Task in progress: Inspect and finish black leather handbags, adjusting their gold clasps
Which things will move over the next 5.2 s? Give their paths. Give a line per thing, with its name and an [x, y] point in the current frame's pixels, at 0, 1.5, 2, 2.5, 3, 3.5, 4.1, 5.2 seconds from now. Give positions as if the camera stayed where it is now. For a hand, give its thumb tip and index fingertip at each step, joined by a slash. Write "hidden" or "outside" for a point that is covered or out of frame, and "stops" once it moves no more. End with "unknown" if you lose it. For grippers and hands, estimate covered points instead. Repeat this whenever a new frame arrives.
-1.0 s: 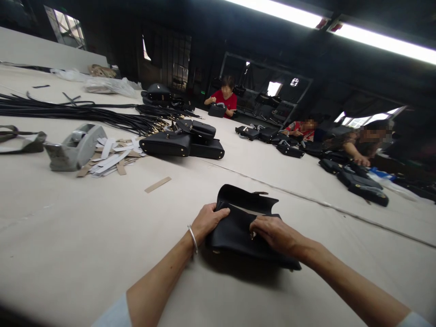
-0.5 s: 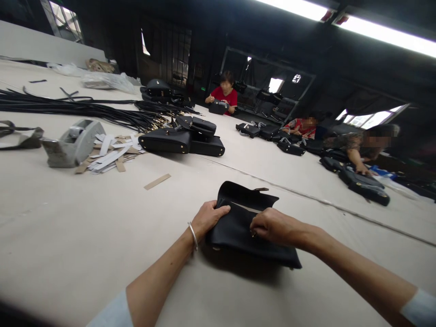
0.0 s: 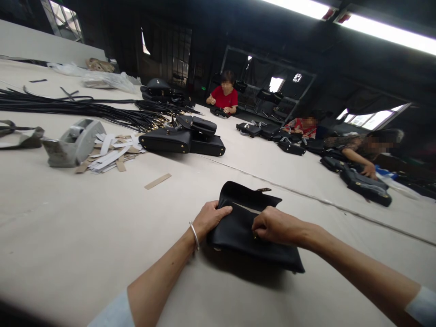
black leather handbag with gold clasp: [251, 232] [245, 226] [249, 211] [248, 227] [245, 231] [259, 246] [259, 259] [258, 260]
left hand: [233, 207]/[230, 211] [234, 214]/[232, 216] [234, 216]/[231, 219] [237, 221]/[236, 223] [235, 217]/[232, 222] [252, 241]/[263, 236] [262, 249]/[265, 251] [265, 254]/[265, 256]
right hand: [262, 234]/[257, 240] [260, 248]/[258, 238] unknown

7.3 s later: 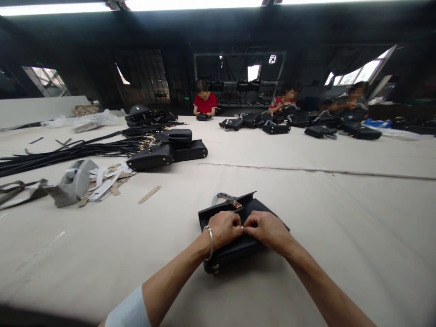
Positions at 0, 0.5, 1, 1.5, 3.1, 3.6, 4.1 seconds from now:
black leather handbag with gold clasp: [240, 236] [239, 234] [239, 224] [241, 236] hidden [254, 257] [247, 238]

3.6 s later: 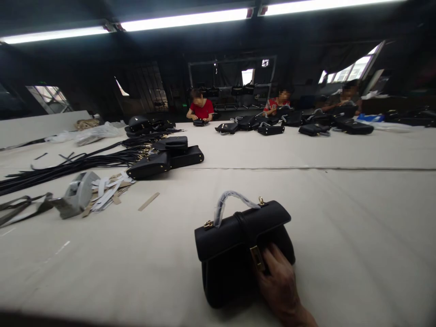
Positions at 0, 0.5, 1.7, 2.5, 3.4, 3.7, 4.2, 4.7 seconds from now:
black leather handbag with gold clasp: [245, 254] [238, 237] [225, 264] [224, 273] [223, 275] [224, 276] [222, 265] [218, 273]
right hand: [254, 255]/[256, 252] [247, 242]/[246, 242] [238, 269]/[232, 265] [229, 257]/[236, 267] [231, 254]/[238, 269] [229, 272]/[232, 281] [245, 266]/[244, 271] [226, 254]/[222, 253]

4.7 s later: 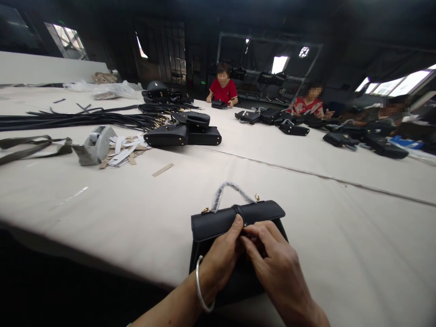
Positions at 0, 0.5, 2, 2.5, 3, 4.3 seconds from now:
black leather handbag with gold clasp: [238, 253] [239, 256] hidden hidden [219, 216] [230, 237]
right hand: [248, 237]/[245, 235] [259, 231]/[258, 234] unknown

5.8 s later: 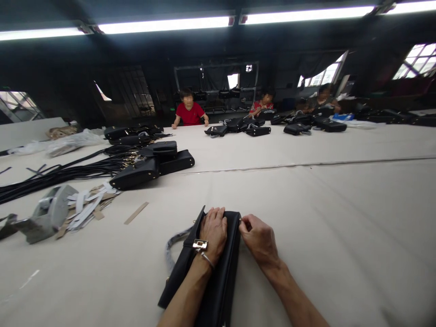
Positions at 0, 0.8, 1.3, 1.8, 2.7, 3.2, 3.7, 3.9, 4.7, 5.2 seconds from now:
left hand: [223, 218]/[224, 208] [222, 218]/[224, 208] [223, 217]/[224, 208] [223, 217]/[224, 208] [223, 217]/[224, 208] [223, 217]/[225, 208] [223, 217]/[225, 208] [223, 217]/[225, 208] [224, 218]/[225, 209] [226, 219]/[229, 221]
right hand: [243, 221]/[241, 225] [245, 228]/[243, 230] [245, 227]/[243, 231] [242, 225]/[242, 230] [245, 223]/[244, 232] [245, 227]/[245, 231] [243, 228]/[243, 227] [244, 229]/[245, 230] [243, 226]/[245, 231] [244, 228]/[249, 230]

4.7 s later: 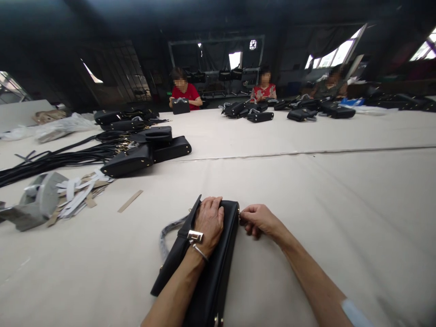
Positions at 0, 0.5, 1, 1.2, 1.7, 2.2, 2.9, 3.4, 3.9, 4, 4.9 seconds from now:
black leather handbag with gold clasp: [202, 262] [201, 265] [202, 269] [193, 270] [187, 270] [185, 266] [188, 267] [180, 258] [168, 267] [169, 271] [179, 280]
left hand: [220, 207]/[222, 198] [222, 209]/[225, 211] [206, 211]/[205, 213] [194, 213]/[193, 214] [191, 216]/[190, 218] [189, 214]/[189, 217] [192, 214]/[192, 218] [177, 212]/[178, 214] [171, 230]/[176, 232] [170, 236]/[178, 237] [183, 244]/[193, 245]
right hand: [240, 215]/[241, 221] [241, 218]/[246, 220] [241, 218]/[243, 219] [234, 230]/[226, 215] [222, 217]/[227, 226] [222, 220]/[220, 221] [223, 219]/[226, 220] [218, 220]/[223, 225] [215, 220]/[221, 227] [217, 225]/[225, 231] [237, 245]/[247, 240]

